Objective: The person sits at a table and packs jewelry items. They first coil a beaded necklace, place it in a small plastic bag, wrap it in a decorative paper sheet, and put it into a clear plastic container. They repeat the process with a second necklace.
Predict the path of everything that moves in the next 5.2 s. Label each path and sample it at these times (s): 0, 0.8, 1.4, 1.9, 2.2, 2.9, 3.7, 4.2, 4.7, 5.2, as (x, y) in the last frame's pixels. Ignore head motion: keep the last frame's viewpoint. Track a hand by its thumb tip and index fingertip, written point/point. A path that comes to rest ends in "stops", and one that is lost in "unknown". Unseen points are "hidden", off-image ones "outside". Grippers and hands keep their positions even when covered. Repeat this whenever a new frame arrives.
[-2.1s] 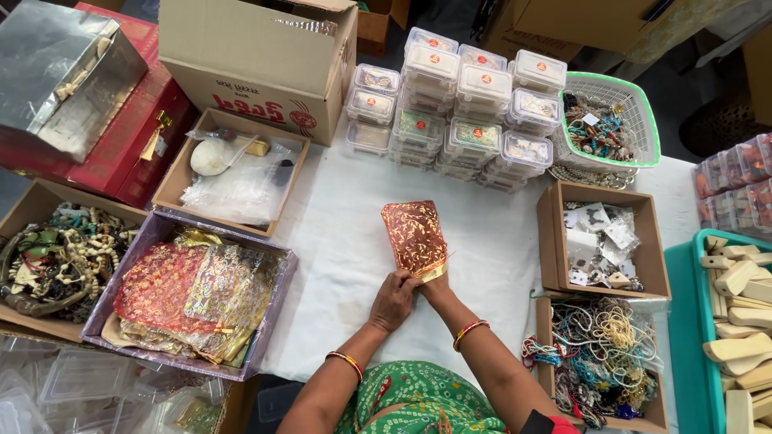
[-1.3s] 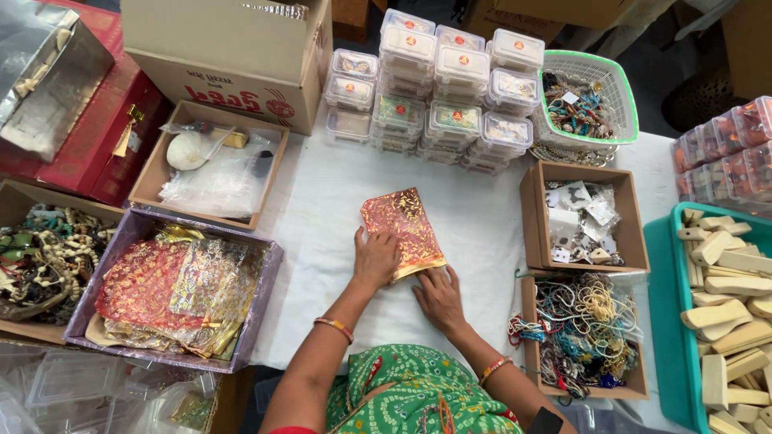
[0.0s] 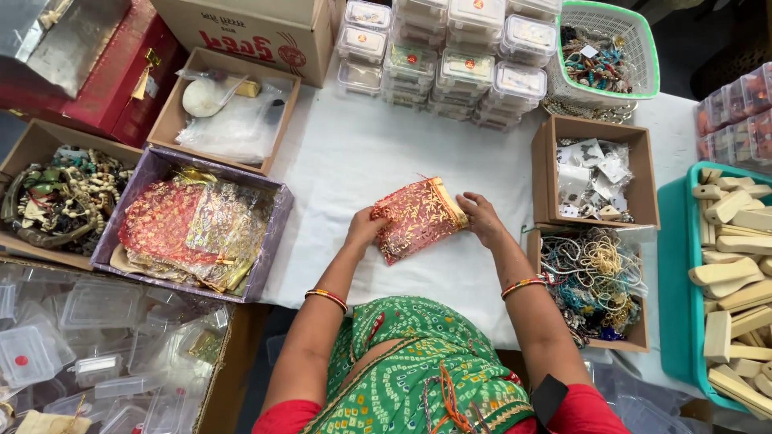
left hand: (390, 222)/(389, 214) (394, 239)/(387, 234) (388, 228)/(392, 228) (385, 213)/(381, 201) (374, 219)/(380, 216) (391, 224)/(386, 215) (409, 233)/(428, 226) (407, 216)/(405, 215) (409, 208)/(405, 192) (408, 212)/(411, 207)
right hand: (460, 194)/(462, 195) (438, 216)/(435, 212) (448, 209)/(444, 198) (445, 195)/(443, 186) (462, 207)/(453, 205) (413, 246)/(415, 214) (447, 213)/(454, 205) (441, 250)/(445, 246) (435, 258)/(423, 244) (417, 234)/(419, 222)

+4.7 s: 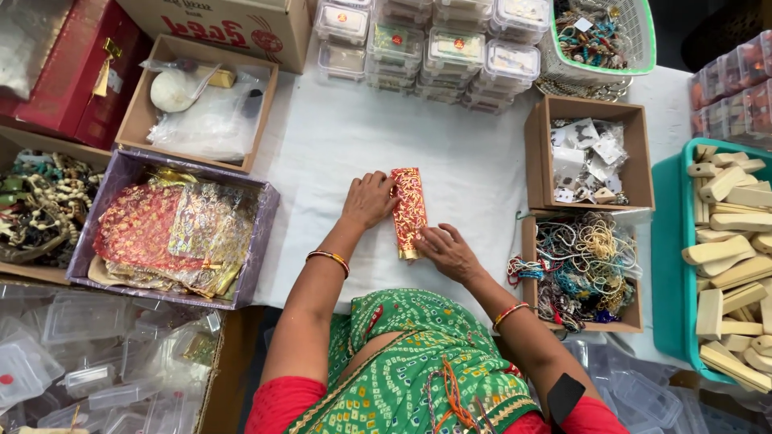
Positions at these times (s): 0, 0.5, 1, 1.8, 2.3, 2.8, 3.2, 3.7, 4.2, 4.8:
red and gold patterned pouch: (409, 211) (405, 202) (404, 196) (402, 192) (403, 189) (404, 195) stops
left hand: (398, 200)/(392, 184) (397, 205)/(400, 199) (399, 214)/(393, 207) (401, 223)/(394, 206) (406, 220)/(397, 204) (396, 217)/(394, 210) (392, 212)/(396, 208) (393, 217)/(396, 211) (397, 193)/(393, 189) (389, 189)/(392, 180)
right hand: (428, 250)/(414, 238) (408, 226)/(409, 215) (408, 209)/(419, 209) (419, 223)/(406, 212) (413, 211)/(411, 203) (413, 221)/(412, 215) (413, 217)/(408, 209) (410, 224)/(409, 213) (416, 198)/(418, 193) (411, 193)/(415, 187)

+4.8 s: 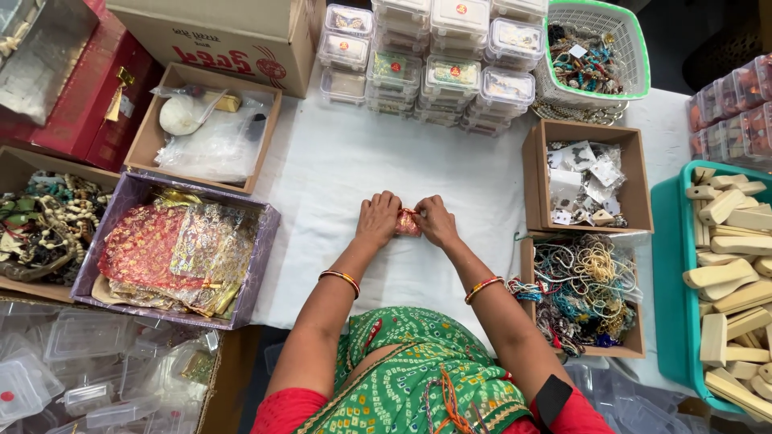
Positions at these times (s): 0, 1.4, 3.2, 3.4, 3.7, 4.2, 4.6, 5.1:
red and gold patterned pouch: (408, 222) (419, 218) (443, 235) (443, 234) (443, 236) (445, 236) (422, 245) (413, 233)
clear plastic container with red sticker: hidden hidden hidden hidden (153, 247) (411, 227) (400, 229) (397, 228)
left hand: (392, 211)/(395, 202) (417, 250)/(413, 247) unknown
right hand: (413, 215)/(418, 210) (432, 216)/(428, 214) (457, 231)/(453, 229) (457, 231)/(454, 229) (457, 232)/(453, 230) (461, 232)/(457, 230) (439, 237)/(433, 237) (426, 228)/(424, 231)

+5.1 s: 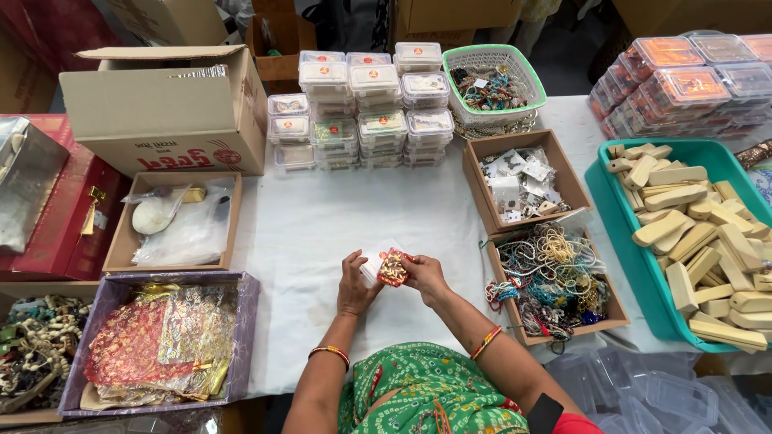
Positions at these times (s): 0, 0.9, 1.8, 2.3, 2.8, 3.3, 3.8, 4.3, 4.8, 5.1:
red and gold patterned pouch: (393, 268) (405, 275) (385, 283) (386, 289) (385, 276) (392, 262) (391, 275) (381, 277) (391, 265) (386, 263)
left hand: (387, 280)/(365, 257) (383, 286)/(374, 255) (389, 291)/(376, 253) (384, 290)/(380, 256) (390, 289)/(369, 251) (388, 293)/(368, 248) (387, 298)/(372, 249) (387, 295)/(373, 254) (383, 288)/(378, 264) (383, 290)/(380, 272)
right hand: (403, 259)/(402, 263) (410, 264)/(412, 268) (395, 273)/(394, 276) (394, 277)/(394, 279) (393, 262)/(393, 265) (400, 255)/(396, 251) (389, 271)/(384, 272) (387, 273)/(388, 267) (404, 295)/(395, 285) (407, 284)/(401, 267)

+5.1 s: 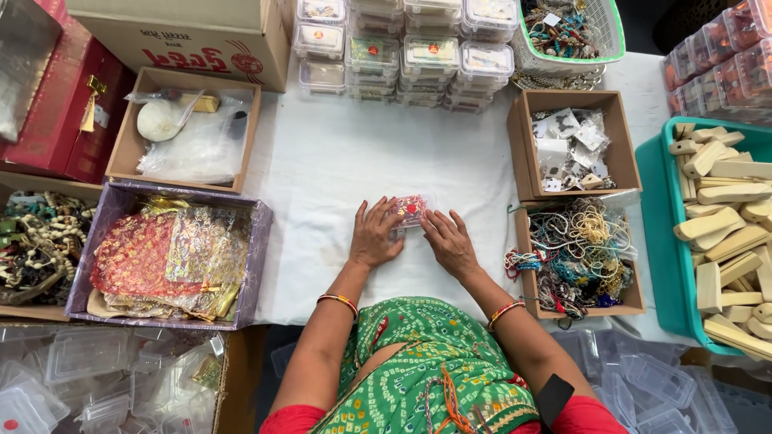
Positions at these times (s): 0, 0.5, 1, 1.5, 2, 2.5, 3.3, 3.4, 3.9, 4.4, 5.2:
red and gold patterned pouch: (408, 210) (407, 210) (399, 119) (366, 46) (376, 40) stops
clear plastic container with red sticker: (408, 211) (407, 212) (399, 120) (366, 48) (376, 41) stops
tangled cream bead strands: (589, 223) (589, 223) (589, 223) (589, 223) (589, 223) (589, 223) (537, 238) (536, 240) (541, 245) stops
left hand: (400, 237)/(400, 218) (399, 242)/(400, 218) (397, 237)/(390, 204) (397, 235)/(392, 206) (399, 235)/(395, 212) (398, 235)/(397, 213) (394, 235)/(393, 217) stops
right hand: (426, 235)/(423, 218) (421, 230)/(421, 216) (413, 135)/(415, 132) (377, 59)/(381, 60) (389, 130)/(389, 107) (587, 212)/(593, 202) (551, 245)/(544, 238) (550, 253)/(542, 239) (622, 226)/(627, 225) (601, 243)/(603, 234) (596, 248)/(612, 240)

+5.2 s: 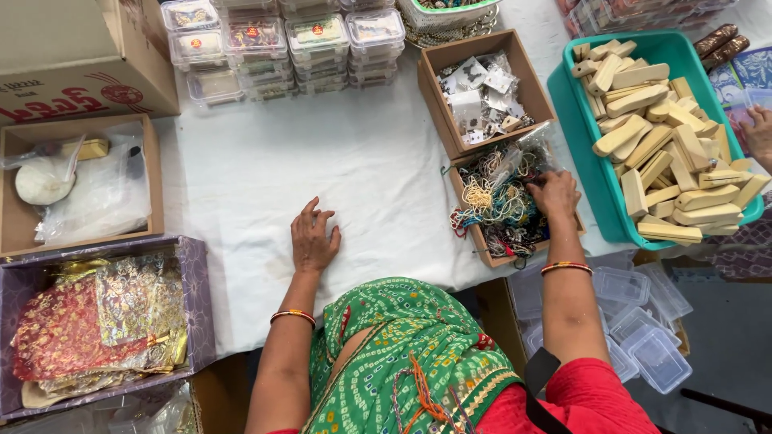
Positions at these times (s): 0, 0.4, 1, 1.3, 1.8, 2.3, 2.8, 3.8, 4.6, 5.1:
clear beaded necklace: hidden (536, 192) (570, 146) (579, 137) (394, 177) (325, 173) (316, 180) (328, 213) (329, 221) (332, 222)
left hand: (335, 229)/(331, 216) (334, 229)/(330, 216) (331, 229)/(327, 217) (330, 230)/(326, 219) (266, 239)/(256, 234) (270, 242)/(262, 236) (267, 246)/(274, 240) (287, 210)/(287, 206) (312, 219)/(306, 211) (316, 220)/(311, 212)
right hand: (531, 185)/(543, 173) (535, 190)/(545, 186) (639, 114)/(627, 119) (668, 86)/(664, 73) (486, 66)/(475, 49) (405, 176)/(405, 167) (378, 180)/(358, 162) (301, 214)/(287, 197) (319, 210)/(319, 212) (325, 211)/(326, 214)

